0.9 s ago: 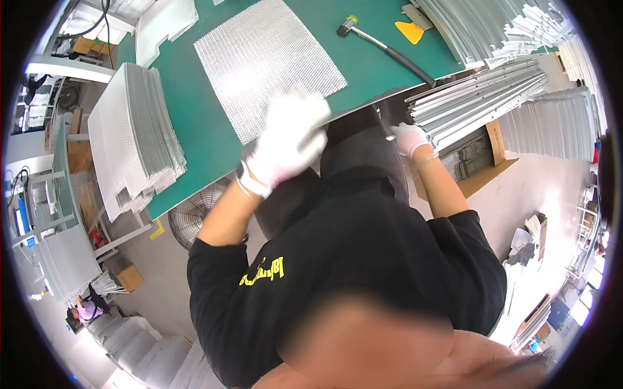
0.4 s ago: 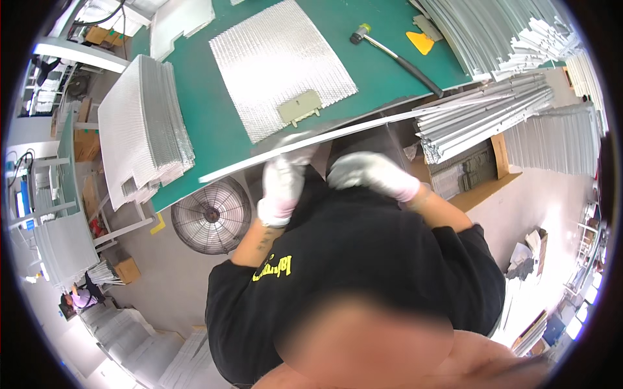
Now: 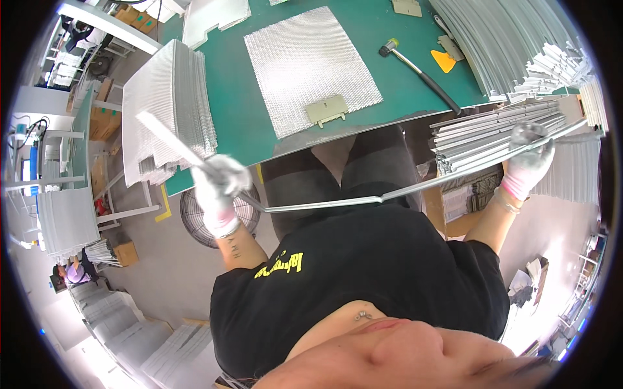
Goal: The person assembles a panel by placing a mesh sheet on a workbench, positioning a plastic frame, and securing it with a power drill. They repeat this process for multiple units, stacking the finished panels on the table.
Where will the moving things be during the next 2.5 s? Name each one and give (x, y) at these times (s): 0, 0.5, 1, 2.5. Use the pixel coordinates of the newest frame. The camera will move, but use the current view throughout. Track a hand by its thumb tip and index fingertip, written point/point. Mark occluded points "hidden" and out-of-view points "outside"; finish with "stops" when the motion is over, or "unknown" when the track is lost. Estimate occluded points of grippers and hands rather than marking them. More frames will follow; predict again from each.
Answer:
long bendable metal frame strip: (326, 204) (395, 169) (390, 126) (387, 138)
silver mesh sheet: (311, 70) (311, 70) (319, 69) (321, 60)
olive plastic latch plate: (326, 110) (326, 110) (319, 112) (317, 101)
left hand: (190, 169)/(237, 170) (295, 167)/(267, 152) (361, 102)/(374, 98) (364, 89)/(369, 86)
right hand: (548, 140)/(538, 132) (386, 60)/(376, 62) (393, 142)/(393, 117) (389, 159)/(387, 132)

